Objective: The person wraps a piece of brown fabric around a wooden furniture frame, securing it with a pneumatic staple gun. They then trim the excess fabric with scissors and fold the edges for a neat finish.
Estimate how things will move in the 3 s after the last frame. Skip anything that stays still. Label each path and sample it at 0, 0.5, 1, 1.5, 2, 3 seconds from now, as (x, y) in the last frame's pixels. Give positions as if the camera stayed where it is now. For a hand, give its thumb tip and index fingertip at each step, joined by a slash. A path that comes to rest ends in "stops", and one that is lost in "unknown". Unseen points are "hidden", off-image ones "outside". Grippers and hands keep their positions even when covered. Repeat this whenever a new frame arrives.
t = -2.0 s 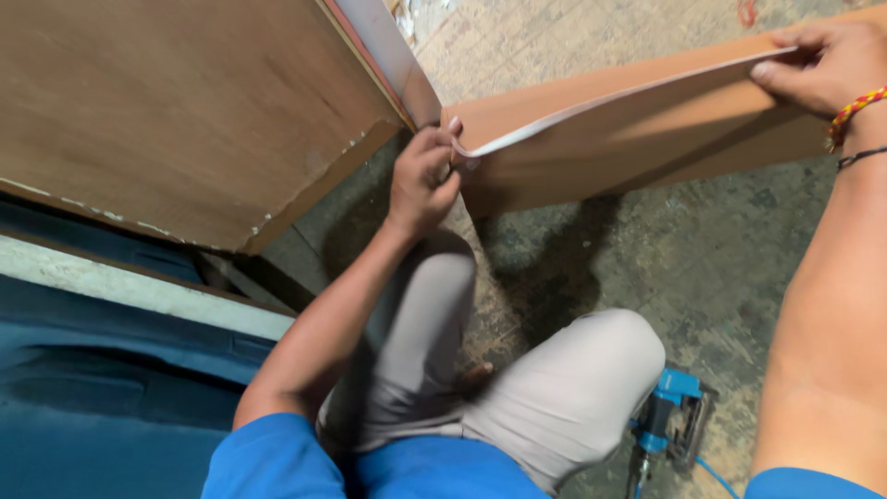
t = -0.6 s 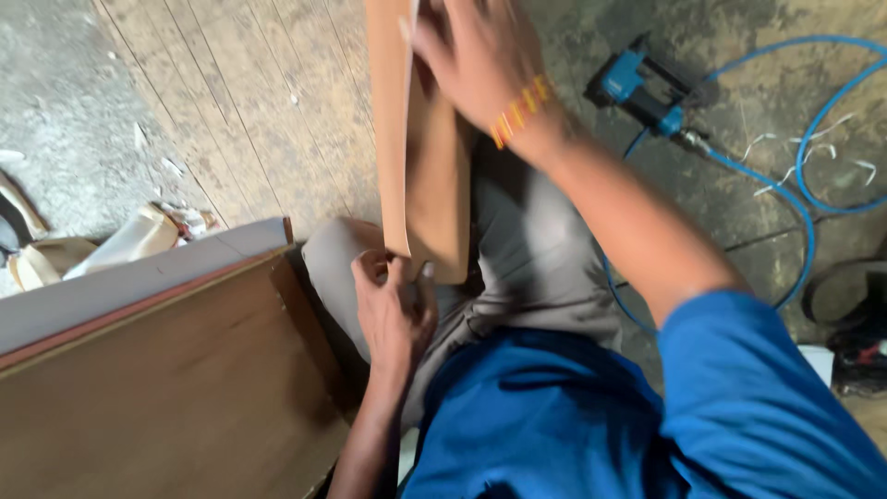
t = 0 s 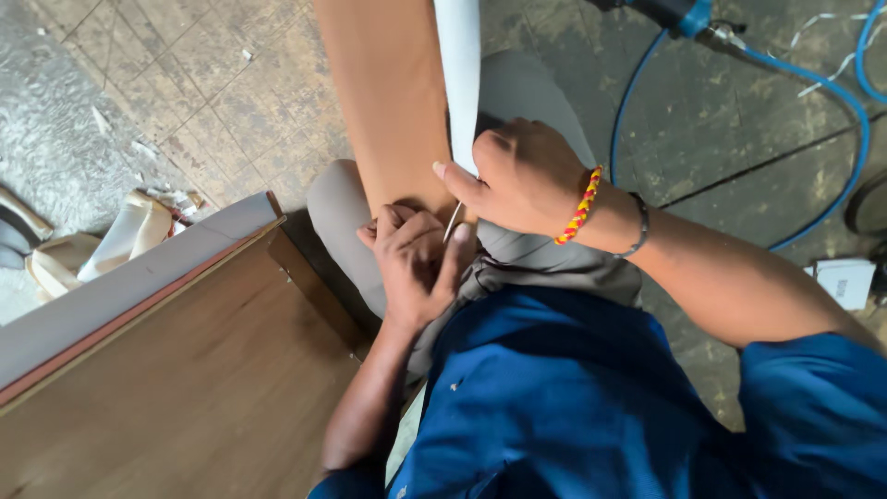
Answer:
wooden panel covered in brown fabric: (395, 83) (389, 26) outside outside outside outside
left hand: (469, 244)/(449, 248) (418, 257)/(414, 266) (448, 232)/(423, 247) (489, 209)/(468, 225) (511, 193)/(515, 187) (605, 205)/(616, 167)
right hand: (439, 173)/(488, 178) (366, 194)/(386, 185) (477, 148)/(476, 134) (493, 235)/(512, 196) (507, 244)/(516, 223) (604, 195)/(621, 183)

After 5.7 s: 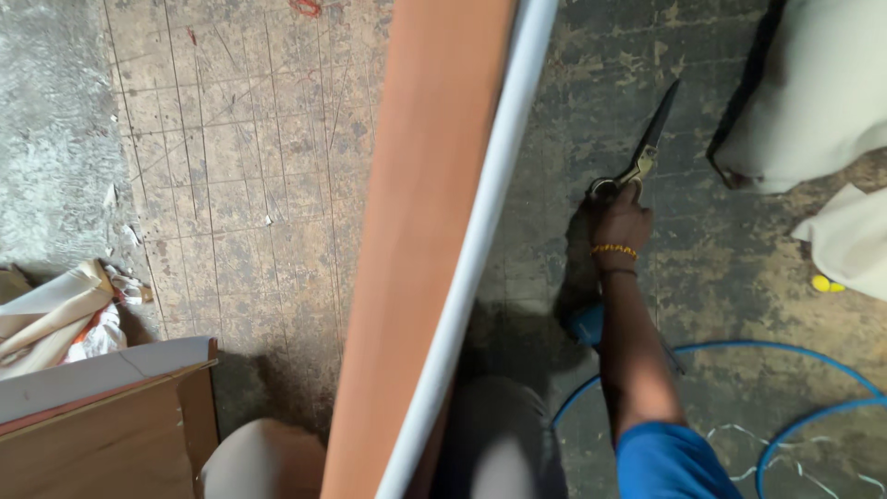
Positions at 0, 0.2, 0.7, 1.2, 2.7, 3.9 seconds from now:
wooden panel covered in brown fabric: hidden (461, 244) (443, 390) (424, 439) (431, 472) (438, 365)
large brass-handled scissors: (642, 159) (624, 183) (777, 497) outside outside outside
right hand: (594, 184)/(628, 176) (602, 193)/(607, 206) outside/(752, 493) outside outside outside

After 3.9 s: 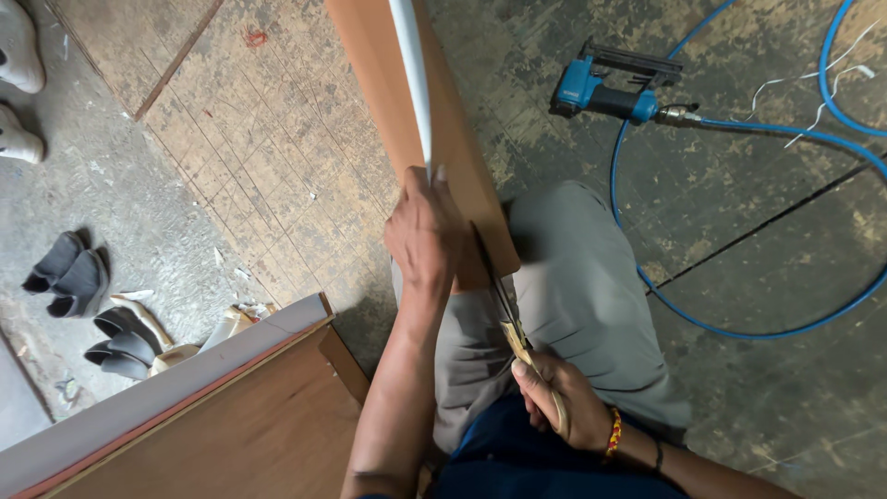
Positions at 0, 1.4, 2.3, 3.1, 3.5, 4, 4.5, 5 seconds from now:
wooden panel covered in brown fabric: (409, 97) (413, 125) (384, 78) (358, 37) (342, 18) (371, 29) (354, 28) outside
large brass-handled scissors: (510, 326) (500, 306) (480, 257) (451, 194) (430, 172) (419, 176) (413, 143) (373, 47)
left hand: (442, 180)/(429, 185) (413, 193)/(406, 147) (410, 189)/(404, 149) (417, 188)/(408, 148) (398, 152)/(393, 139) outside/(349, 11) outside/(334, 21) outside/(328, 19)
right hand: (521, 365)/(528, 397) (510, 345)/(514, 372) (485, 289)/(502, 325) (455, 208)/(473, 249) (432, 188)/(452, 228) (413, 193)/(436, 237) (417, 157)/(438, 205) (361, 53)/(400, 110)

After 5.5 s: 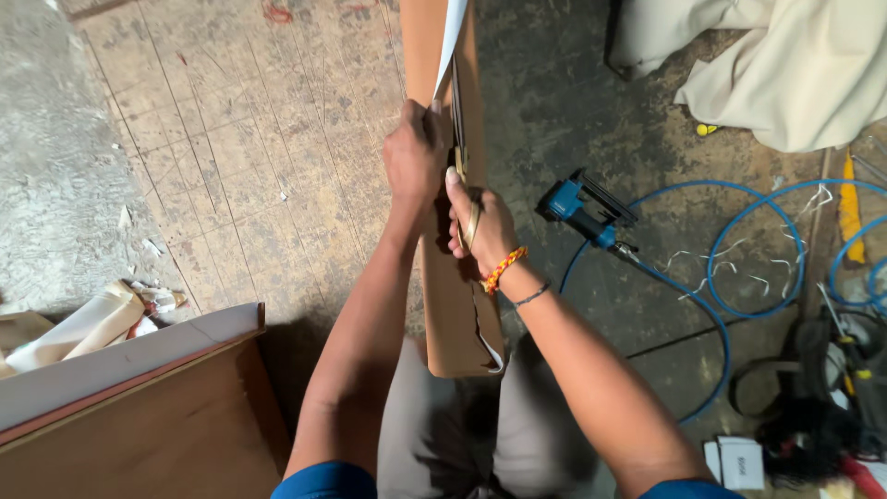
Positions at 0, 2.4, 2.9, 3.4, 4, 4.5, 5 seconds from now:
wooden panel covered in brown fabric: (443, 125) hidden hidden (429, 17) (421, 38) (424, 77) (435, 82)
large brass-handled scissors: (460, 159) (392, 278) (392, 282) (413, 289) (439, 305) (448, 298) (462, 271)
right hand: (451, 176)/(457, 218) (387, 295)/(398, 308) (385, 293)/(396, 306) (401, 297)/(414, 307) (426, 316)/(436, 324) (433, 308)/(444, 318) (449, 288)/(457, 304)

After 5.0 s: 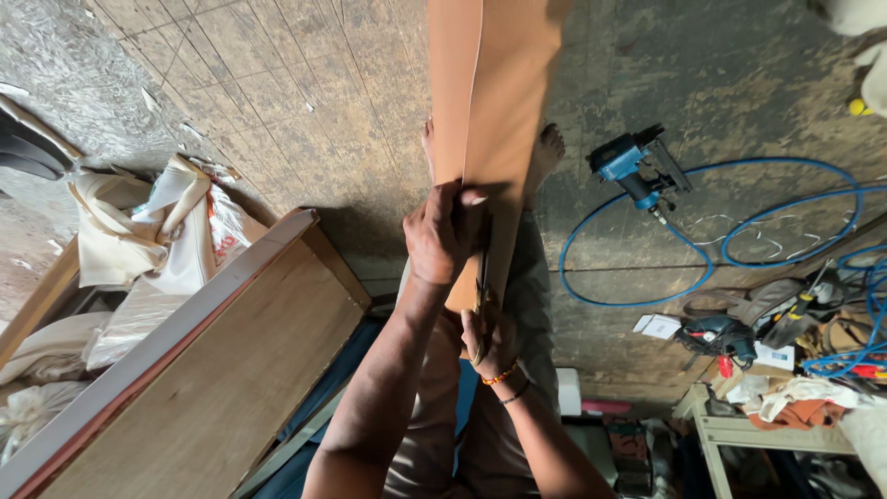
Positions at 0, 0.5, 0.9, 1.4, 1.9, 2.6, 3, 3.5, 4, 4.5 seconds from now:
wooden panel covered in brown fabric: (488, 111) (502, 67) (499, 49) outside outside outside outside outside outside outside
large brass-handled scissors: (481, 288) (497, 222) (506, 149) (512, 14) (514, 6) outside outside outside outside outside
left hand: (476, 195)/(460, 184) (477, 193)/(470, 196) (473, 194)/(465, 201) (468, 192)/(457, 202) outside outside outside outside unknown
right hand: (466, 313)/(470, 322) (476, 254)/(477, 255) (483, 195)/(481, 209) (478, 71)/(485, 98) (473, 69)/(481, 100) (474, 8)/(479, 41) outside outside outside outside

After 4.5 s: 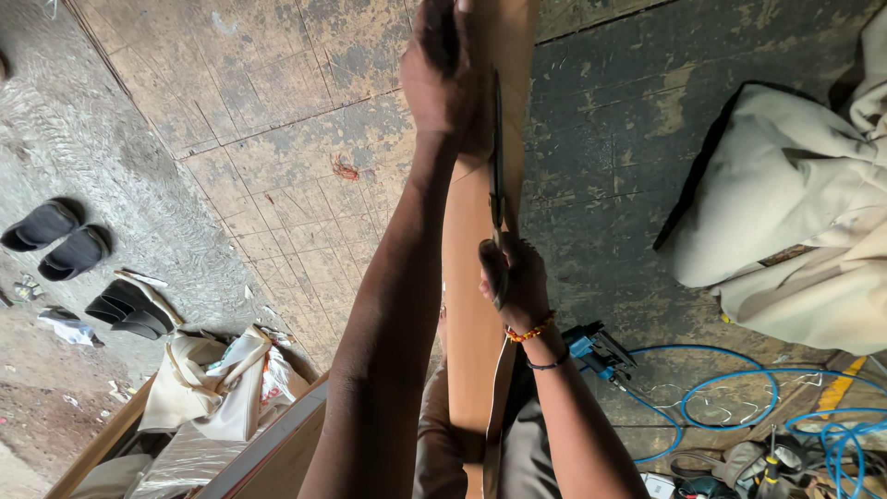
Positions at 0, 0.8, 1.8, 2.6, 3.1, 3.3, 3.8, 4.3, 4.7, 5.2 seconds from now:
wooden panel covered in brown fabric: (478, 222) (474, 220) (486, 225) (484, 199) (498, 177) (492, 194) (459, 166) (463, 145) (466, 154) (486, 155)
large brass-handled scissors: (498, 205) (498, 172) (514, 118) (644, 189) (618, 189) (599, 156) stops
brown and white fabric strip: (468, 155) hidden outside (431, 53) (413, 87) (407, 99) stops
left hand: (461, 5)/(459, 1) (457, 10)/(456, 30) (446, 22)/(459, 36) outside/(452, 5) (466, 22)/outside (549, 77)/(504, 28) (534, 86)/(526, 66) (530, 93)/(521, 64) (564, 79)/(534, 53) (577, 61)/(564, 47)
right hand: (485, 241)/(485, 260) (488, 212)/(479, 225) (510, 165)/(510, 203) (604, 184)/(624, 213) (581, 200)/(587, 195) (599, 109)/(604, 93) (551, 10)/outside outside (553, 5)/(569, 1) outside

